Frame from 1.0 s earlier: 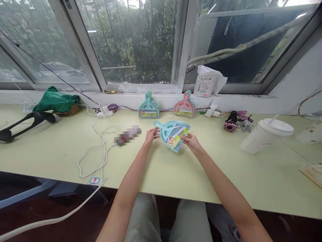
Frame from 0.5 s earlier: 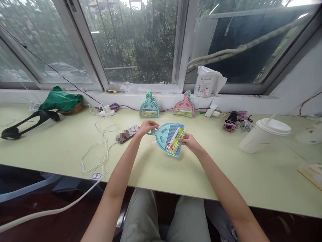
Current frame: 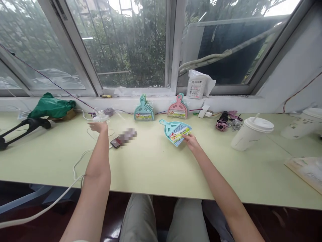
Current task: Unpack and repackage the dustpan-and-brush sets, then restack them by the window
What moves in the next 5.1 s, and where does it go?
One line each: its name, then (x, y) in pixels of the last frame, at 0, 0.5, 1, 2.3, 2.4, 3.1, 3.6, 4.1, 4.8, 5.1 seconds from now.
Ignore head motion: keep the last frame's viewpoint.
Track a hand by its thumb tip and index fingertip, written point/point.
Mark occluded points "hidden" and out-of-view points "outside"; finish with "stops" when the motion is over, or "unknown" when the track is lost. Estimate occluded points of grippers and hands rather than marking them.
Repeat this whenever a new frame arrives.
light blue dustpan: (176, 132) (171, 131) (164, 134) (161, 141) (161, 140) (181, 146) (180, 146) (180, 143) (178, 139) (181, 140)
small light blue brush: (175, 130) (170, 130) (163, 135) (191, 146) (192, 147) (177, 151) (176, 151) (178, 145) stops
yellow-green label card: (180, 135) (176, 134) (218, 139) stops
clear plastic bag: (131, 129) (114, 125) stops
right hand: (182, 134)/(184, 132) (178, 134)/(179, 133) (204, 128)/(195, 132) (188, 139)/(191, 139) (188, 139)/(190, 139) (174, 142)/(175, 142) (171, 143)/(170, 142) (174, 143)/(172, 142) (174, 135)/(174, 134) (176, 135)/(176, 134)

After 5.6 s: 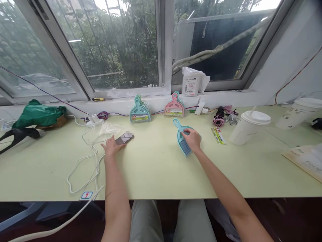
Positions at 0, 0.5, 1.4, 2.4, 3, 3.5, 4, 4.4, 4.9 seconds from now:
light blue dustpan: (187, 137) (186, 139) (180, 139) (157, 134) (163, 135) (163, 135) (161, 133) (164, 134) (164, 134)
small light blue brush: (184, 141) (183, 143) (177, 143) (157, 136) (161, 134) (161, 134) (159, 132) (163, 133) (162, 133)
yellow-green label card: (218, 136) (218, 136) (218, 136) (179, 138) (165, 136) (167, 140) (164, 136) (168, 138) (168, 138)
left hand: (125, 143)/(115, 135) (128, 141)/(118, 135) (165, 140)/(167, 134) (152, 134)/(152, 131) (161, 136)/(160, 133) (162, 140)/(160, 133) (161, 139)/(158, 133) (163, 140)/(161, 135) (163, 140)/(160, 135)
right hand: (183, 132)/(184, 132) (180, 135)/(181, 134) (177, 135)/(179, 135) (180, 140)/(176, 137) (163, 141)/(163, 135) (164, 142)/(164, 136) (169, 137)/(171, 130) (171, 137)/(173, 134) (170, 137)/(170, 136)

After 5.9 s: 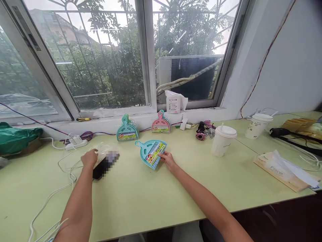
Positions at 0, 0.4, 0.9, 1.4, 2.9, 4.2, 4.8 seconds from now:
light blue dustpan: (151, 152) (153, 151) (158, 148) (158, 149) (154, 156) (160, 145) (159, 144)
small light blue brush: (150, 151) (151, 150) (157, 148) (157, 148) (153, 155) (159, 144) (158, 143)
yellow-green label card: (156, 155) (156, 153) (162, 150) (162, 151) (156, 159) (162, 151) (162, 151)
clear plastic bag: (103, 151) (118, 137) (133, 162) (137, 165) (143, 148) (155, 144) (155, 143)
left hand: (98, 152)/(97, 151) (112, 141)/(114, 140) (122, 156)/(128, 153) (129, 169)/(130, 162) (147, 154)/(148, 147) (158, 154)/(157, 149) (158, 155)/(153, 147)
right hand: (158, 154)/(158, 152) (159, 153)/(160, 152) (163, 151)/(164, 150) (164, 152)/(165, 150) (157, 157)/(158, 155) (164, 151)/(166, 148) (166, 148)/(167, 148)

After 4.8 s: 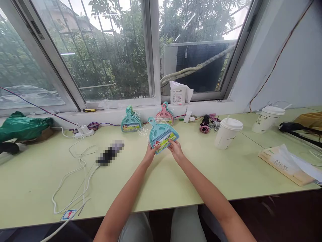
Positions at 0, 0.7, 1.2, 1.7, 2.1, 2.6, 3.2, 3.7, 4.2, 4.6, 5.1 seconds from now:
light blue dustpan: (162, 135) (149, 150) (146, 154) (154, 141) (153, 139) (151, 143) (151, 143) (151, 143) stops
small light blue brush: (161, 134) (148, 149) (145, 154) (153, 140) (152, 137) (150, 142) (150, 142) stops
yellow-green label card: (164, 142) (156, 154) (151, 157) (158, 146) (155, 143) (152, 146) stops
clear plastic bag: (158, 134) (147, 151) (143, 155) (154, 143) (152, 140) (151, 144) stops
left hand: (160, 145)/(156, 137) (147, 138)/(155, 136) (149, 142)/(157, 138) (150, 137)/(157, 137) (150, 143)/(148, 140) (147, 146)/(148, 142) (146, 146)/(146, 143) (146, 146)/(148, 143) stops
right hand: (168, 139)/(169, 139) (157, 147)/(157, 147) (155, 150)/(154, 150) (162, 142)/(162, 142) (161, 146)/(159, 145) (161, 150)/(159, 152) (166, 148)/(165, 148) (165, 146)/(163, 147) (164, 147)/(166, 147) (167, 147)/(166, 138) (166, 144)/(166, 146)

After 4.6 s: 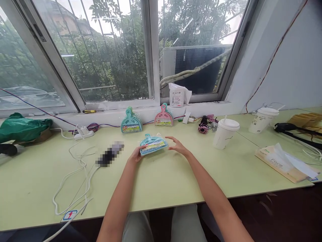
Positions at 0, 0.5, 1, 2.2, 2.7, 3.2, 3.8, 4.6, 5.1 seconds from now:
light blue dustpan: (152, 145) (153, 145) (156, 144) (160, 138) (159, 139) (160, 137) (163, 127) (162, 119) (162, 120)
small light blue brush: (152, 143) (153, 143) (156, 142) (160, 137) (159, 138) (160, 136) (163, 125) (163, 118) (162, 119)
yellow-green label card: (153, 147) (154, 147) (158, 146) (161, 142) (159, 143) (161, 144) (163, 132) (161, 123) (162, 126)
clear plastic bag: (152, 145) (153, 145) (156, 144) (160, 138) (159, 139) (160, 137) (163, 126) (162, 119) (162, 120)
left hand: (147, 147)/(149, 145) (146, 145)/(149, 144) (152, 152)/(153, 146) (152, 143)/(153, 145) (150, 143)/(149, 142) (152, 147)/(150, 146) (143, 140)/(141, 138) (144, 142)/(146, 142) (136, 139)/(136, 136)
right hand: (167, 147)/(166, 139) (166, 144)/(166, 146) (168, 141)/(171, 143) (169, 141)/(171, 137) (166, 144)/(166, 145) unknown

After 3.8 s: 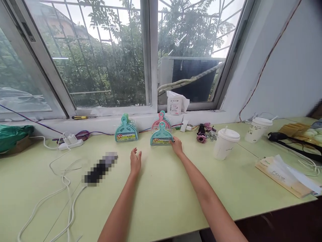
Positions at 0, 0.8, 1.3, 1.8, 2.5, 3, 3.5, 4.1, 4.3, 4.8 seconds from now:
light blue dustpan: (162, 136) (161, 127) stops
small light blue brush: (162, 134) (161, 126) stops
yellow-green label card: (162, 142) (160, 132) (161, 136) stops
clear plastic bag: (162, 136) (161, 127) stops
teal dustpan and brush set: (126, 130) (126, 130) (126, 130) (126, 130) (138, 142) (149, 154) (150, 148) (148, 155) (159, 145) (153, 150)
yellow-green label card: (126, 137) (126, 137) (126, 137) (126, 137) (140, 149) (152, 160) (155, 155) (155, 157) (164, 150) (158, 155)
clear plastic bag: (126, 130) (126, 130) (126, 130) (126, 130) (138, 143) (149, 155) (149, 148) (136, 148) (99, 147) (81, 169)
left hand: (140, 152)/(137, 149) (141, 153)/(143, 153) (133, 150)/(132, 147) (121, 137)/(116, 137) unknown
right hand: (170, 142)/(170, 141) (167, 135)/(169, 130) (152, 166)/(147, 164) (150, 165)/(145, 162) (151, 164)/(146, 161) (156, 158)/(154, 162) (158, 153)/(159, 152) (158, 155)/(159, 153) (164, 151)/(165, 149) (158, 155)/(159, 152)

